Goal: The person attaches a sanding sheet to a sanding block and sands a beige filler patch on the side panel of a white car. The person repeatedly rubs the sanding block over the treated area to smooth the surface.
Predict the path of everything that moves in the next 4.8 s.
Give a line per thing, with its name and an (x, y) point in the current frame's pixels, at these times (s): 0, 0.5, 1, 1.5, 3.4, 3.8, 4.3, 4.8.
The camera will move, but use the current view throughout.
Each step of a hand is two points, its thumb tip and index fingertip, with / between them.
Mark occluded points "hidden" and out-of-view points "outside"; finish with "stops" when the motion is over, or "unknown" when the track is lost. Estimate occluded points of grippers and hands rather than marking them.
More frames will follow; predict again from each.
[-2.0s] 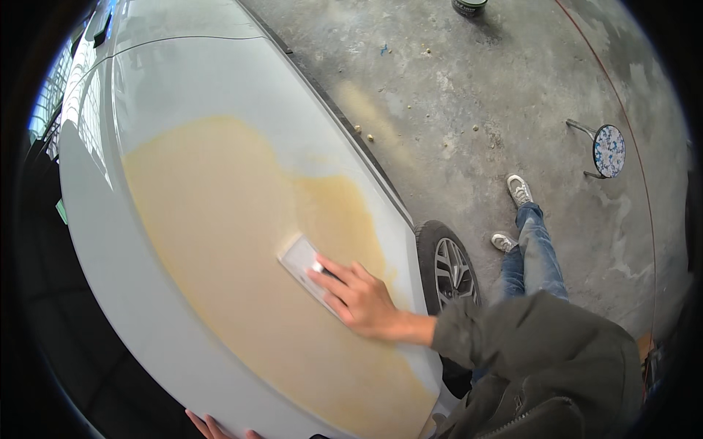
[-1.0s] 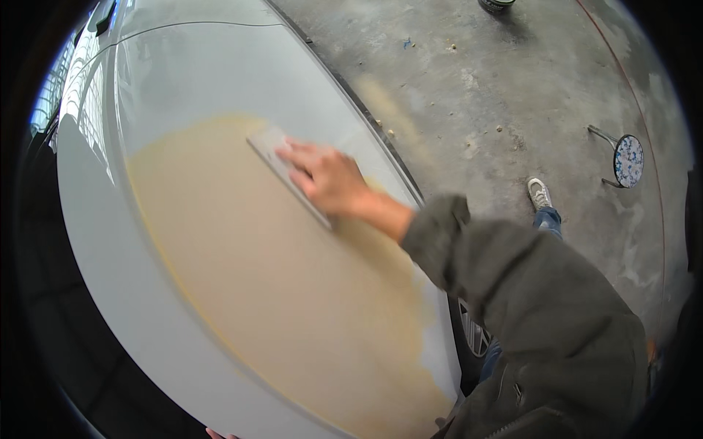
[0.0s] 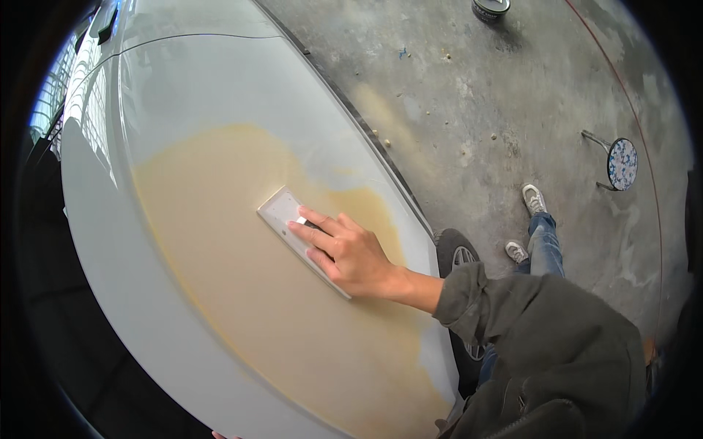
white sanding block with black handle: (305, 238) (293, 228) (244, 200) (205, 191) (340, 323) (459, 357) (529, 324) (528, 343)
left hand: outside/(233, 437) outside outside outside outside outside outside outside
right hand: (308, 240)/(291, 218) (304, 238)/(281, 212) (248, 194)/(230, 170) (205, 186)/(185, 161) (339, 318)/(317, 298) (460, 359)/(445, 337) (529, 325)/(523, 297) (537, 344)/(530, 318)

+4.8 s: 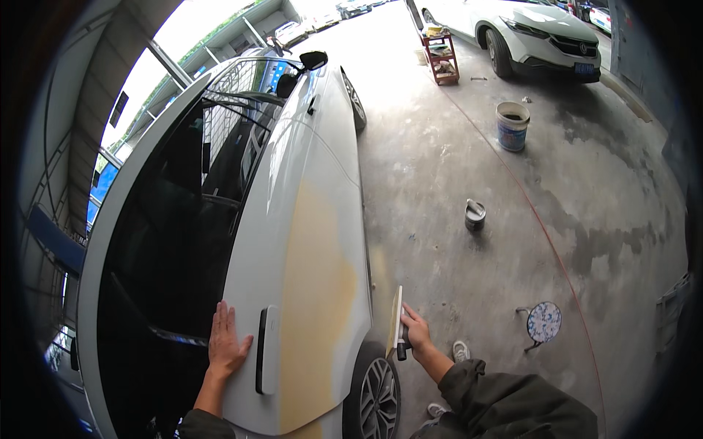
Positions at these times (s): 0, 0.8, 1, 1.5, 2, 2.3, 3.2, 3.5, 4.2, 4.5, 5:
white sanding block with black handle: (397, 323) (300, 327) (305, 266) (295, 279) (295, 291) (300, 295) (300, 306) (302, 337) (331, 271) (306, 315) (319, 301)
left hand: (248, 338)/(228, 308) (242, 319)/(241, 294) (241, 318)/(241, 292) unknown
right hand: (401, 316)/(400, 304) (297, 338)/(305, 314) (303, 269)/(313, 251) (294, 289)/(302, 264) (294, 303)/(301, 277) (302, 306)/(307, 278) (303, 320)/(307, 291) (304, 357)/(305, 325) (327, 279)/(336, 261) (307, 329)/(313, 301) (319, 312)/(329, 289)

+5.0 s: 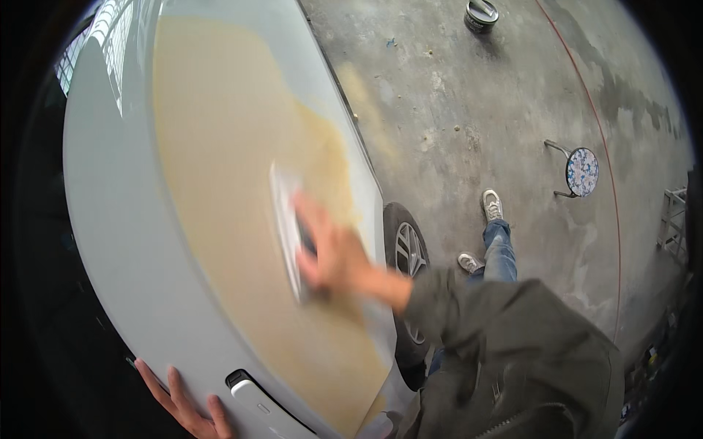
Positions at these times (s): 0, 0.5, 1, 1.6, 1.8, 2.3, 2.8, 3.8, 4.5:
white sanding block with black handle: (293, 233) (306, 217) (317, 205) (325, 177) (287, 258) (277, 217) (283, 183) (299, 207) (323, 192)
left hand: (206, 397)/(164, 362) (210, 398)/(167, 368) (212, 401)/(166, 371) (208, 399)/(163, 367) (212, 403)/(167, 374) (214, 408)/(168, 379) (215, 410)/(169, 380) (212, 406)/(165, 377) (206, 400)/(163, 372)
right hand: (303, 251)/(300, 198) (311, 235)/(313, 183) (318, 217)/(323, 175) (321, 193)/(328, 156) (299, 295)/(289, 234) (288, 243)/(284, 186) (290, 206)/(291, 153) (307, 228)/(306, 181) (321, 203)/(327, 166)

